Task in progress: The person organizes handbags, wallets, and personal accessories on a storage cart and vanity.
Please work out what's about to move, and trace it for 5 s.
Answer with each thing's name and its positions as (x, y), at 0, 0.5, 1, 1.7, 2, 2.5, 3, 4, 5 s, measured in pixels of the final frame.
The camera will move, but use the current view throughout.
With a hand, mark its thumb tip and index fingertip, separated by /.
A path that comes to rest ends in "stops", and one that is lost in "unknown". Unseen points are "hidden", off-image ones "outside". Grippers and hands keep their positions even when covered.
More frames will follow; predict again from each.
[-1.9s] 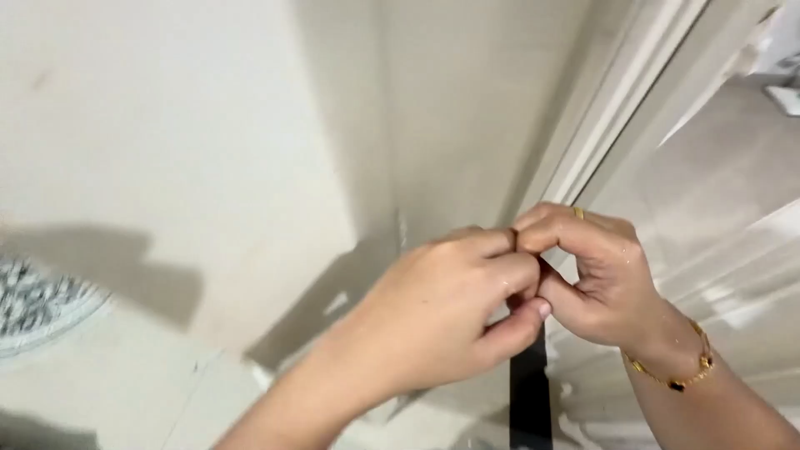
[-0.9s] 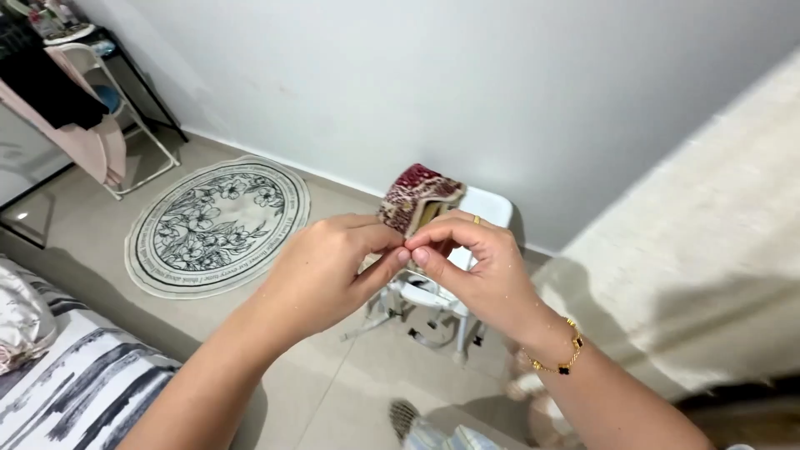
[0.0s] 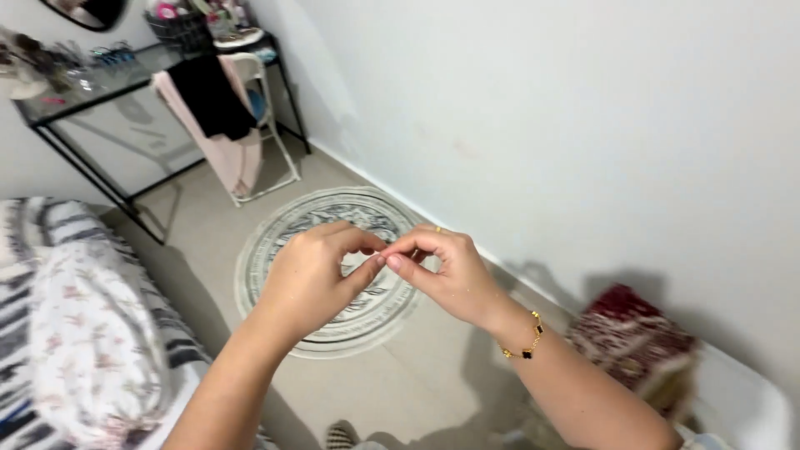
pink polka-dot lip balm tube: (54, 101) (54, 101) (54, 101) (54, 101) (54, 101) (54, 101) (71, 109) (46, 107) (62, 47)
left hand: (382, 260)/(379, 252) (218, 167)/(218, 172) (166, 97)/(170, 100) (94, 82)/(97, 84) (92, 83)/(94, 85) (68, 108)/(73, 103) (65, 130)/(71, 122) (51, 109)/(55, 113) (37, 80)/(36, 62)
right hand: (390, 260)/(385, 257) (230, 166)/(232, 170) (179, 99)/(181, 102) (106, 83)/(108, 87) (108, 87)/(109, 89) (85, 105)/(86, 106) (88, 122)/(89, 118) (85, 134)/(80, 126) (70, 47)/(68, 44)

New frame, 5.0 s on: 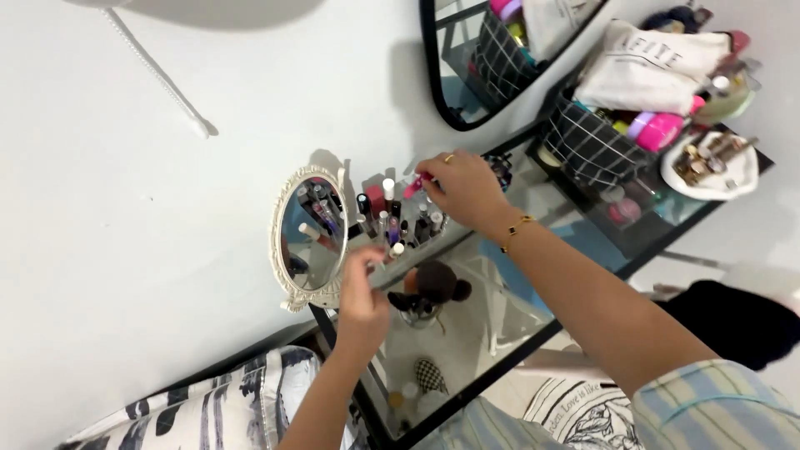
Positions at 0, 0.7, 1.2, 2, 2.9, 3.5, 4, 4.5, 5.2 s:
pink polka-dot lip balm tube: (416, 185) (404, 189) (403, 197) stops
glass jar of makeup brushes: (425, 297) (425, 293) (492, 263) (556, 160) (548, 143) stops
small bunch of coins: (400, 396) (400, 396) (400, 396) (400, 396) (400, 396) (405, 391) (415, 379) (442, 345) (466, 322)
left hand: (369, 294)/(380, 257) (436, 318)/(415, 278) (480, 285)/(465, 242) (504, 223)/(492, 191) (398, 315)/(411, 295) (407, 411)/(398, 380) (406, 379)/(401, 366) (432, 345)/(424, 327) (466, 332)/(456, 316)
right hand: (427, 182)/(421, 170) (414, 193)/(403, 180) (490, 297)/(496, 259) (525, 192)/(551, 172) (447, 320)/(435, 309) (416, 394)/(404, 369) (425, 386)/(417, 355) (450, 354)/(449, 332) (476, 317)/(475, 310)

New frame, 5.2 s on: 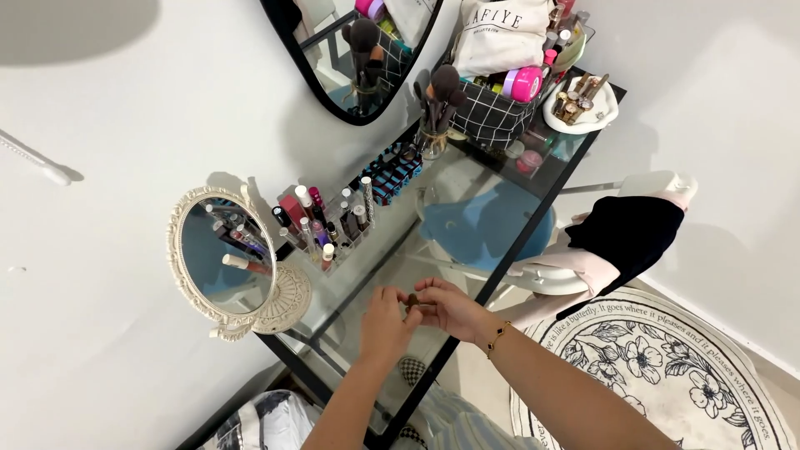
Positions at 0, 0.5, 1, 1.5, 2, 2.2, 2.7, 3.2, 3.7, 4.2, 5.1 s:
small bunch of coins: (411, 301) (415, 287) (408, 221) hidden hidden hidden hidden hidden hidden hidden hidden
left hand: (415, 311)/(402, 300) (417, 297)/(405, 286) (401, 261)/(390, 243) (388, 185)/(385, 171) (382, 183)/(378, 175) (381, 191)/(378, 181) (393, 181)/(384, 163) (443, 240)/(443, 215) (513, 257)/(515, 238) (536, 167)/(515, 128) (504, 154)/(494, 123)
right hand: (421, 294)/(419, 288) (422, 279)/(425, 276) (412, 213)/(416, 210) (383, 167)/(378, 155) (383, 168)/(382, 161) (382, 171)/(383, 165) (386, 173)/(377, 158) (462, 218)/(456, 209) (534, 251)/(527, 246) (564, 160)/(560, 143) (552, 130)/(545, 118)

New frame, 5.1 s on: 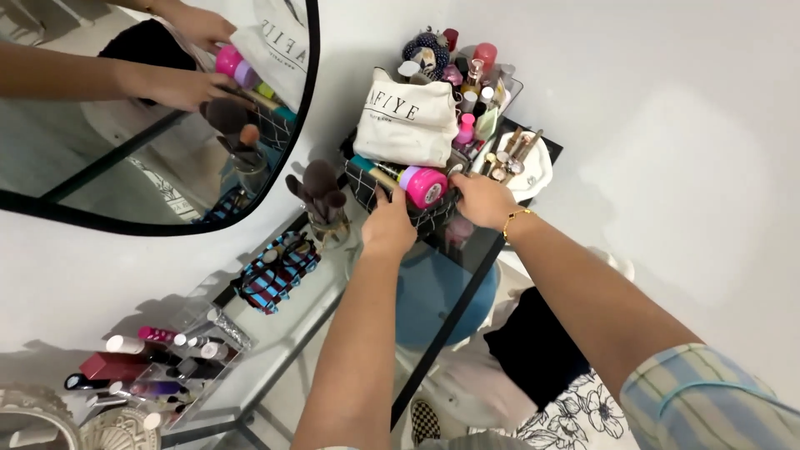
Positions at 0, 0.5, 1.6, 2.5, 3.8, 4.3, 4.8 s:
black grid-pattern basket with white pouch and toiletries: (402, 169) (416, 247) outside outside outside outside outside
left hand: (409, 229)/(398, 192) (391, 301)/(388, 263) outside outside outside outside outside/(482, 444)
right hand: (463, 200)/(456, 184) (451, 300)/(443, 276) outside outside outside outside outside/(475, 446)

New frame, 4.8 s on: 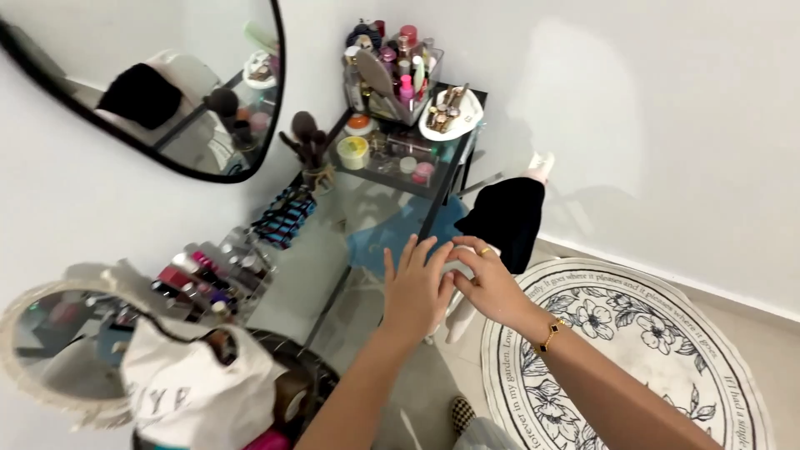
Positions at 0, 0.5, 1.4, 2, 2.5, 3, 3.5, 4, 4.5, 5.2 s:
black garment: (506, 219) (506, 219) (506, 219) (504, 224) (518, 232) (603, 315) (633, 326) (665, 382) (670, 404) (684, 427)
left hand: (449, 277)/(446, 246) (463, 268)/(456, 239) (214, 440)/outside (480, 281)/(469, 263) (558, 219)/(553, 218) (618, 245)/(625, 238) (593, 269)/(620, 240) outside outside outside
right hand: (452, 275)/(444, 256) (462, 285)/(449, 259) (320, 356)/(313, 327) (487, 248)/(493, 227) (541, 249)/(540, 228) (709, 278)/(661, 272) outside (716, 353)/(686, 336) (794, 351)/(750, 332) outside/(764, 352)

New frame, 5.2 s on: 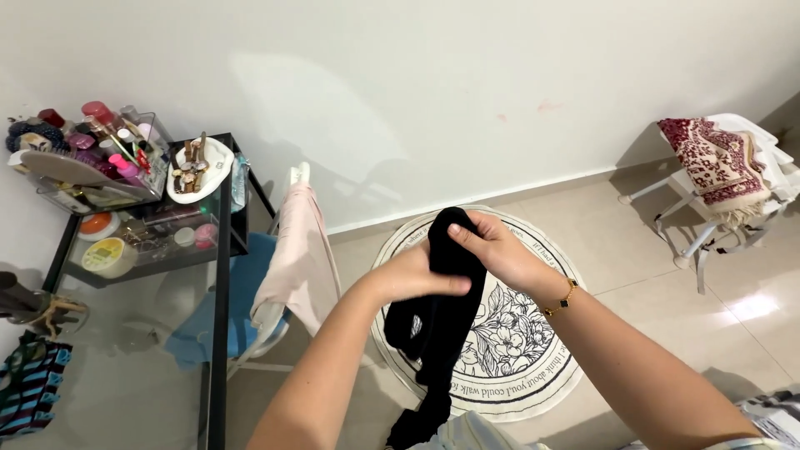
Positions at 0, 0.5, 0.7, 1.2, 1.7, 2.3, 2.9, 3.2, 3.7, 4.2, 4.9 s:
black garment: (440, 312) (440, 310) (448, 289) (454, 289) (446, 302) (445, 276) (438, 291) (446, 298) (435, 308) (513, 281) (498, 263)
left hand: (466, 273)/(460, 236) (423, 226)/(437, 230) (428, 260)/(433, 259) (452, 204)/(475, 219) (471, 282)/(466, 253) (402, 238)/(400, 228) (336, 312)/(338, 301) (317, 235)/(331, 238) (328, 273)/(330, 280) (281, 235)/(279, 228) (474, 234)/(475, 208)
right hand: (451, 228)/(437, 235) (444, 293)/(431, 292) (488, 180)/(454, 193) (525, 195)/(473, 219) (490, 227)/(464, 225) (523, 192)/(513, 189) (569, 183)/(552, 197) (557, 232)/(555, 236) (582, 235)/(570, 239) (605, 166)/(589, 162) (504, 187)/(486, 197)

